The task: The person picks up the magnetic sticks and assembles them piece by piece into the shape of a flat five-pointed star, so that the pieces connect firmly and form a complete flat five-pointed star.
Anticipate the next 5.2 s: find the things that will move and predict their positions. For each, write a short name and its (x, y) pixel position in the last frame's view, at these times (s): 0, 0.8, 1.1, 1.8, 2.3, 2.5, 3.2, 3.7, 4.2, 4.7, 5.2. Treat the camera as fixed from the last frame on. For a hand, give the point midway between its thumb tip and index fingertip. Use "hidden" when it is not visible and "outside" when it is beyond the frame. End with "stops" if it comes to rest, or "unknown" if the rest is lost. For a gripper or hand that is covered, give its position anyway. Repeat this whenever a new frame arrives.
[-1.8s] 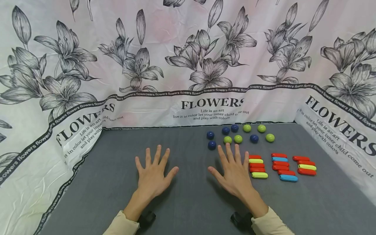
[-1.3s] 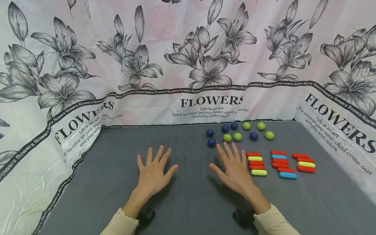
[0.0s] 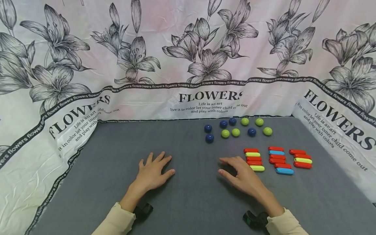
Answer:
dark blue magnetic ball: (209, 138) (209, 138) (209, 138) (210, 138) (203, 145) (192, 153) (167, 172) (182, 174) (183, 174) (181, 172) (182, 171)
yellow magnetic stick: (257, 168) (257, 168) (257, 168) (257, 168) (257, 168) (257, 168) (240, 172) (202, 178) (192, 179) (190, 180) (188, 181)
right hand: (221, 165) (222, 172) (221, 174) (232, 175) (250, 166) (254, 166) (240, 174) (202, 180) (193, 182) (193, 183) (197, 181)

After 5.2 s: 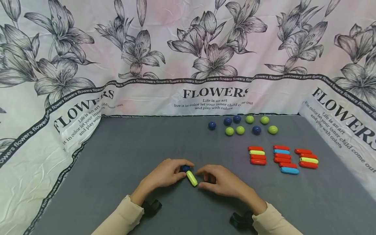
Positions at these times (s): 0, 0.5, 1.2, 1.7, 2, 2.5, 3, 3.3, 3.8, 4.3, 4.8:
dark blue magnetic ball: (185, 168) (185, 165) (183, 164) (182, 163) (184, 159) (180, 163) (176, 167) (174, 167) (175, 167) (177, 168) (183, 161)
yellow magnetic stick: (192, 178) (184, 175) (186, 175) (184, 172) (186, 172) (185, 172) (185, 172) (185, 172) (185, 171) (188, 172) (189, 170)
green magnetic ball: (240, 130) (240, 130) (240, 130) (240, 130) (240, 130) (240, 130) (238, 132) (237, 134) (224, 148) (200, 177) (195, 182)
left hand: (193, 169) (192, 164) (192, 165) (188, 163) (190, 169) (189, 171) (189, 172) (188, 172) (189, 172) (191, 171) (190, 161)
right hand: (200, 179) (233, 164) (254, 160) (251, 156) (244, 145) (243, 127) (240, 132) (239, 134) (226, 149) (202, 179) (199, 183)

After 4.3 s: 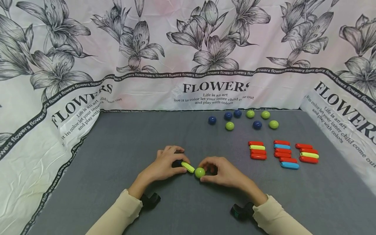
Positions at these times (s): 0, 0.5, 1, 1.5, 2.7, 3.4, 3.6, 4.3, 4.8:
dark blue magnetic ball: (177, 163) (183, 156) (186, 157) hidden (185, 146) (185, 146) (185, 146) (187, 141) (187, 141)
yellow magnetic stick: (188, 167) (189, 166) (189, 166) (186, 160) (185, 154) stops
green magnetic ball: (200, 172) (195, 177) (195, 178) (189, 173) (187, 167) (187, 166) (187, 166) (182, 163) (182, 163)
red magnetic stick: (258, 157) (258, 157) (258, 157) (258, 154) (221, 164) (197, 172) (196, 172) (191, 171) (190, 171)
left hand: (191, 167) (190, 157) (198, 177) (194, 173) (192, 168) (193, 167) (193, 167) (191, 167) (192, 171)
right hand: (202, 174) (199, 178) (214, 164) (249, 150) (220, 166) (196, 174) (195, 174) (213, 162) (245, 146)

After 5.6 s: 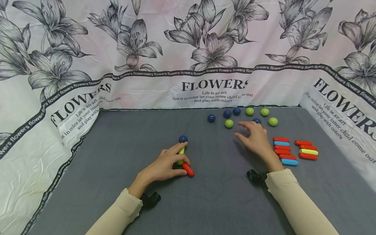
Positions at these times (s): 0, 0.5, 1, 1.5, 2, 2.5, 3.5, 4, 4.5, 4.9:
green magnetic ball: (229, 123) (229, 129) (208, 158) (198, 173) (195, 176) (194, 177) stops
red magnetic stick: (256, 149) (256, 149) (256, 149) (256, 149) (256, 149) (257, 149) (256, 150) (252, 152) (238, 156) (225, 160)
right hand: (239, 128) (228, 128) (208, 160) (198, 175) (214, 165) (253, 148) (257, 152) (252, 152) (237, 157) (225, 161)

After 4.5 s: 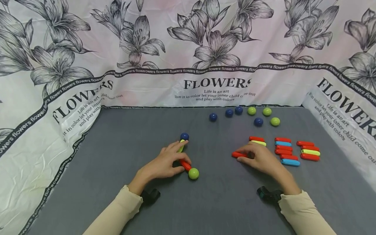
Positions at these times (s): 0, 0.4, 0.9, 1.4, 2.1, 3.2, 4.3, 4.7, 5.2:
red magnetic stick: (240, 155) (227, 159) (210, 166) (205, 169) stops
dark blue magnetic ball: (213, 117) (213, 117) (213, 117) (213, 117) (213, 117) (213, 117) (213, 118) (211, 127) (214, 150)
right hand: (239, 156) (226, 161) (210, 167) (205, 170) (207, 169) (236, 143) (214, 117) (212, 127) (214, 151)

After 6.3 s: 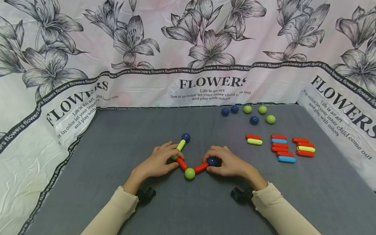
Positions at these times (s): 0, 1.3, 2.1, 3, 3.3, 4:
yellow magnetic stick: (254, 142) hidden (251, 143) (210, 149) (209, 150) (208, 152)
right hand: (208, 166) (236, 141) (250, 144) (212, 147) stops

